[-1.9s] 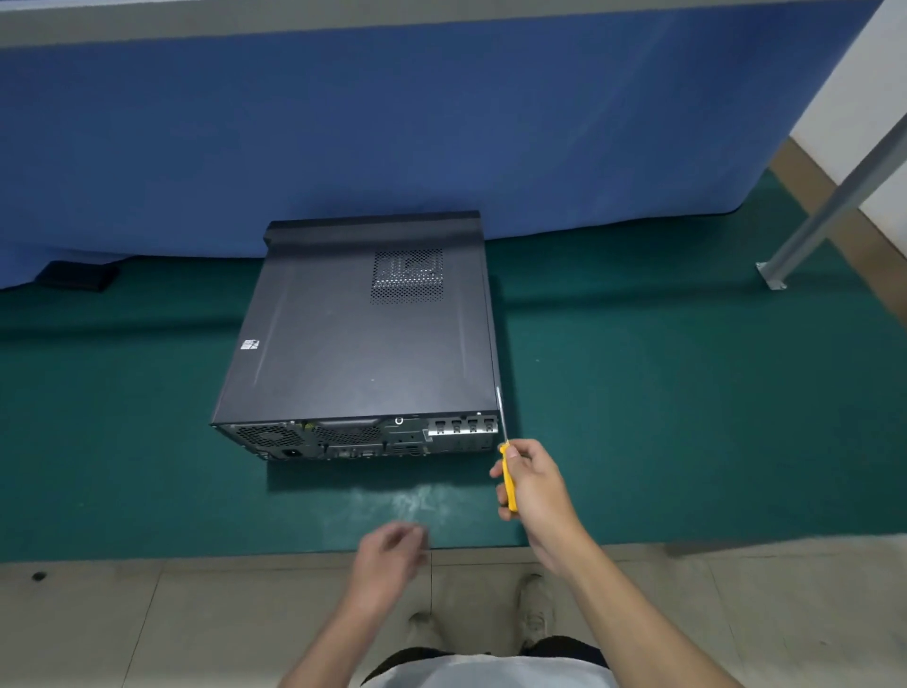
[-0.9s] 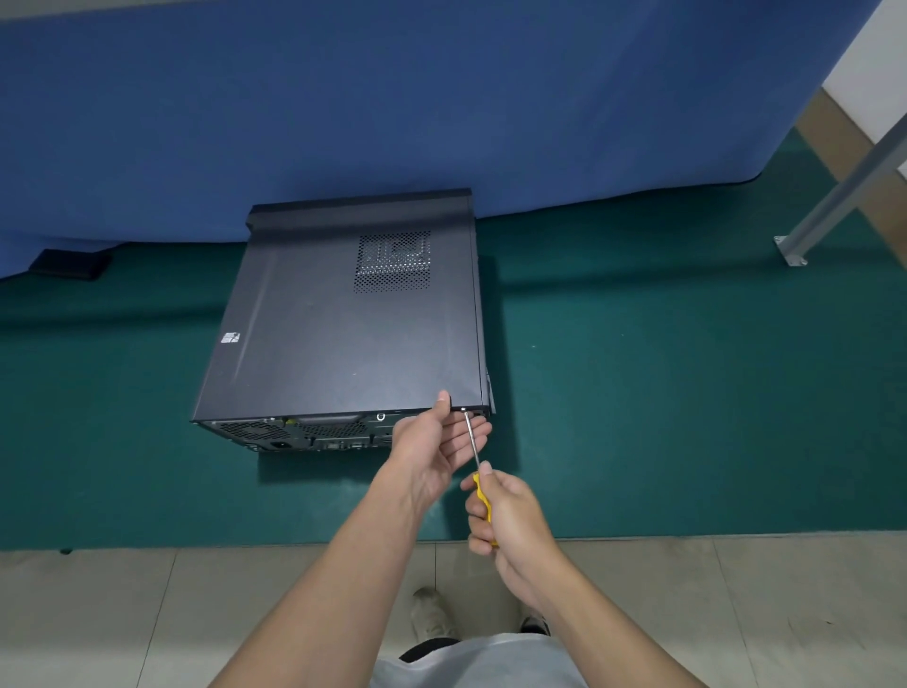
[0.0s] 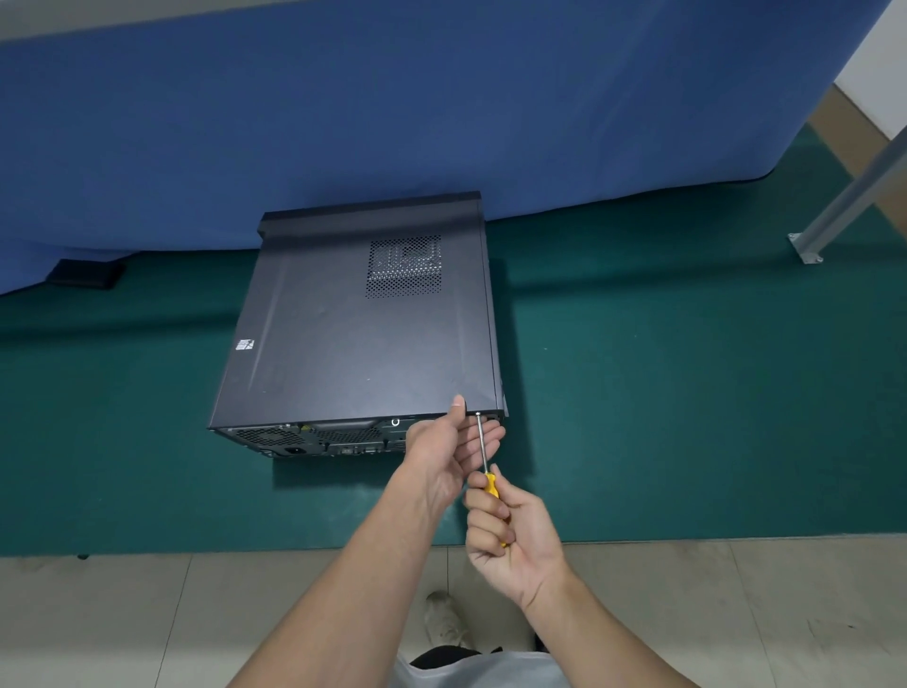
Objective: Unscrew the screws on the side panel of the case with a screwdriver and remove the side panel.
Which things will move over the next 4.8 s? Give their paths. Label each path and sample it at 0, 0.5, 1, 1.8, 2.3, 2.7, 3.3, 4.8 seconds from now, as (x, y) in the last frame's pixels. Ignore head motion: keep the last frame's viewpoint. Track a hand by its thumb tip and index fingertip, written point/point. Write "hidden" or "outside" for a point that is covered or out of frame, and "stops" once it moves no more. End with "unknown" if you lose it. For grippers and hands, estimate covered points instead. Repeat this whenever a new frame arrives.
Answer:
yellow-handled screwdriver: (489, 475) (481, 452) (478, 471) (487, 477) (490, 477) (489, 479) (481, 483) (488, 480)
left hand: (468, 400)/(488, 424) (470, 401)/(488, 426) (468, 402)/(484, 427) (483, 431)/(481, 423) stops
right hand: (486, 467)/(481, 483) (477, 449)/(468, 484) (462, 455)/(455, 486) (481, 484)/(481, 496) (488, 505)/(488, 504) (483, 515)/(485, 510) (469, 522)/(461, 514) (477, 531)/(485, 511)

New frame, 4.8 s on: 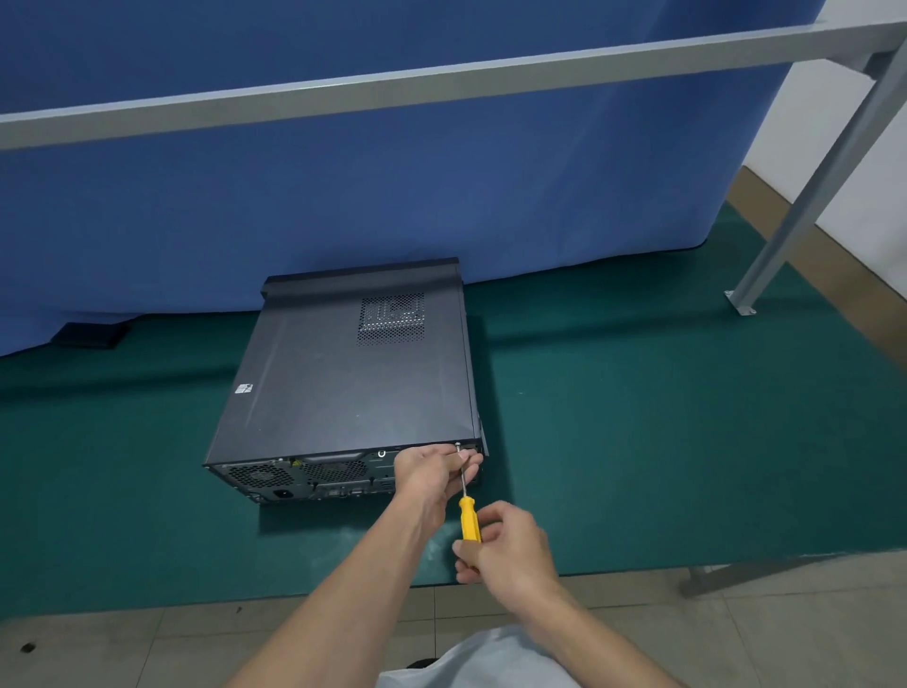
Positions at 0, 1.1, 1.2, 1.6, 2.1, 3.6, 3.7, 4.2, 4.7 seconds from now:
yellow-handled screwdriver: (466, 501) (460, 501) (467, 503) (465, 503) (466, 502) (471, 504) (473, 505) (472, 504) (488, 504)
right hand: (457, 549)/(464, 530) (455, 543)/(449, 539) (460, 548)/(465, 534) (455, 557)/(464, 536) (454, 545)/(464, 536) (468, 529)/(461, 526) (464, 532)/(465, 520) (460, 526)/(464, 518) (488, 523)/(488, 520)

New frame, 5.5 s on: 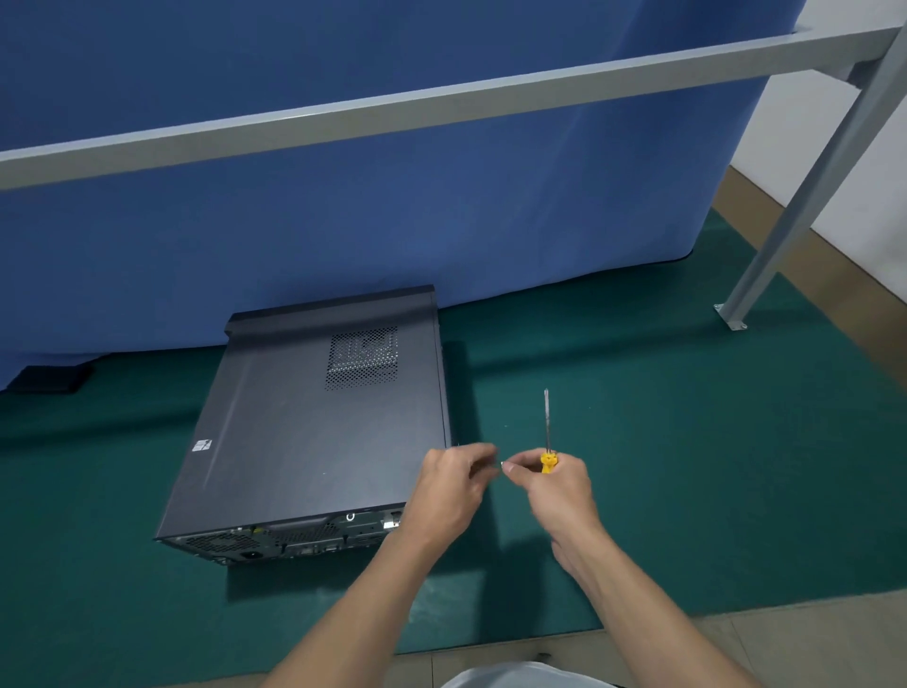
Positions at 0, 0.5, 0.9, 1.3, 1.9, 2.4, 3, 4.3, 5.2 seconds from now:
yellow-handled screwdriver: (548, 451) (525, 385) (484, 346) (490, 346) (436, 381) (281, 540) (232, 607) (219, 607) (224, 601)
small silver screw: (503, 464) (495, 406) (491, 377) (488, 355) (450, 360) hidden hidden hidden hidden
left hand: (493, 464)/(495, 458) (439, 393)/(412, 366) (437, 397)/(412, 375) (438, 398)/(412, 374) (407, 442)/(410, 416) (241, 513)/(212, 537) (229, 516)/(260, 543) (234, 516)/(256, 539) (233, 516)/(252, 541)
right hand: (505, 465)/(505, 466) (534, 396)/(533, 400) (497, 355)/(496, 354) (500, 356)/(500, 354) (431, 388)/(435, 401) (274, 552)/(266, 556) (233, 599)/(216, 628) (225, 590)/(199, 618) (234, 578)/(207, 616)

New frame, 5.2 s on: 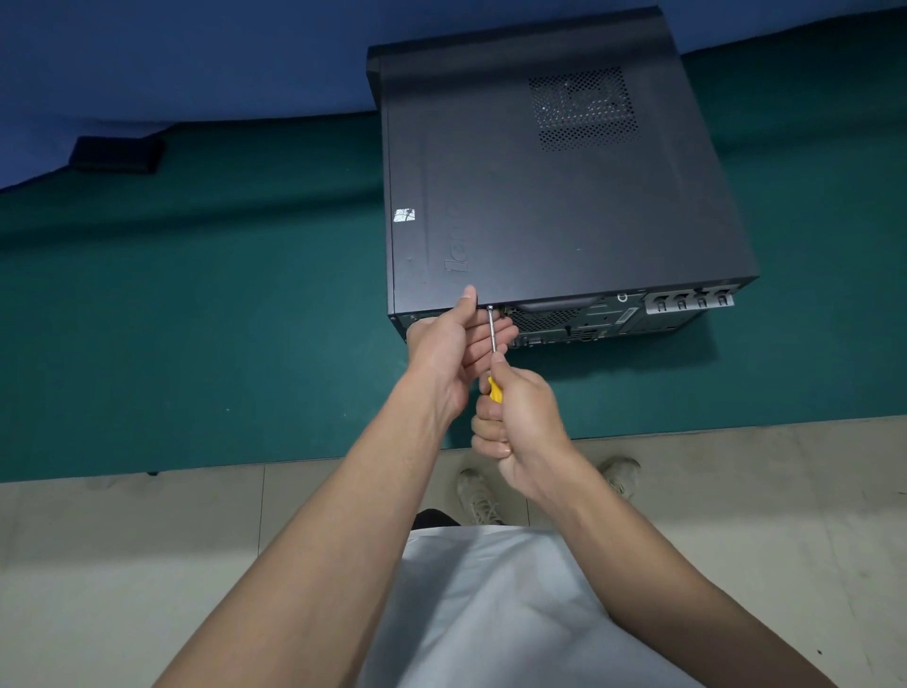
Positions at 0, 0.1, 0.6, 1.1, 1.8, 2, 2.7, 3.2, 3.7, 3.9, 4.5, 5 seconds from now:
left hand: (479, 292)/(501, 319) (479, 292)/(499, 319) (482, 295)/(499, 321) (481, 291)/(501, 319) (500, 322)/(498, 319) (504, 326)/(497, 321) (500, 326)/(494, 318) (496, 323)/(496, 321) (502, 325)/(497, 319) (506, 328)/(496, 320) (495, 325)/(495, 319) (497, 325)/(496, 318)
right hand: (494, 355)/(486, 387) (491, 355)/(482, 386) (494, 381)/(483, 397) (508, 379)/(506, 379) (492, 400)/(485, 413) (491, 397)/(496, 408) (499, 405)/(482, 408) (495, 404)/(474, 404) (481, 422)/(471, 410) (489, 419)/(501, 407) (483, 417)/(474, 414) (493, 414)/(479, 411)

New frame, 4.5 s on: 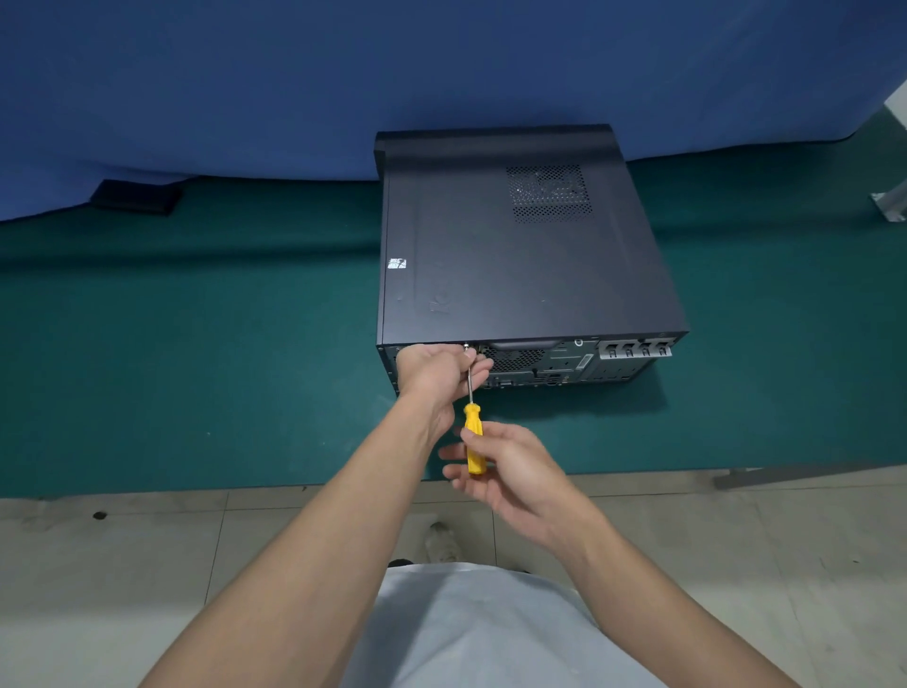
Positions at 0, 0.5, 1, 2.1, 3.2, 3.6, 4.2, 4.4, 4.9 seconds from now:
yellow-handled screwdriver: (472, 409) (472, 408) (474, 408) (476, 408) (486, 407) (485, 406) (495, 400) stops
left hand: (470, 360)/(470, 354) (472, 360)/(472, 354) (477, 366)/(471, 354) (456, 333)/(473, 354) (455, 335)/(473, 354) (461, 335)/(473, 352) (469, 335)/(472, 351) (482, 358)/(480, 357) (478, 362)/(476, 355)
right hand: (456, 438)/(448, 435) (465, 436)/(453, 433) (464, 438)/(466, 432) (471, 418)/(457, 427) (480, 412)/(467, 429) (479, 411)/(470, 428) (485, 403)/(486, 424) (485, 411)/(480, 424) (482, 406)/(492, 418)

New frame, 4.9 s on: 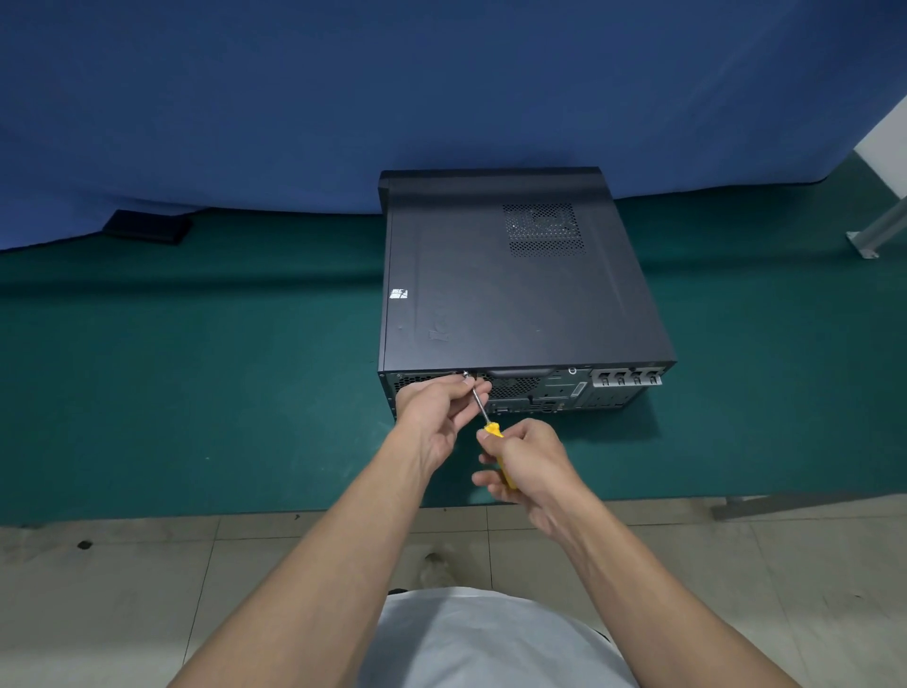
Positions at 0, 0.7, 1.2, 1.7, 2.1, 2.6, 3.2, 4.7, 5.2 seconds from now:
yellow-handled screwdriver: (492, 428) (490, 433) (487, 434) (550, 410) (612, 336) (715, 277) (627, 247) (670, 397) (657, 427)
small silver screw: (466, 374) (471, 377) (469, 376) (477, 374) (571, 350) hidden hidden (646, 254) (646, 254)
left hand: (476, 389)/(474, 382) (478, 377)/(476, 381) (473, 372)/(473, 381) (472, 371)/(475, 376) (568, 348)/(561, 349) (660, 284)/(645, 274) (609, 251)/(578, 232) (602, 348)/(582, 358) (605, 352)/(641, 380)
right hand: (480, 432)/(489, 444) (483, 427)/(478, 448) (479, 420)/(482, 443) (519, 420)/(544, 433) (574, 342)/(576, 356) (691, 285)/(691, 304) (630, 257)/(633, 260) (666, 399)/(652, 417) (655, 422)/(646, 444)

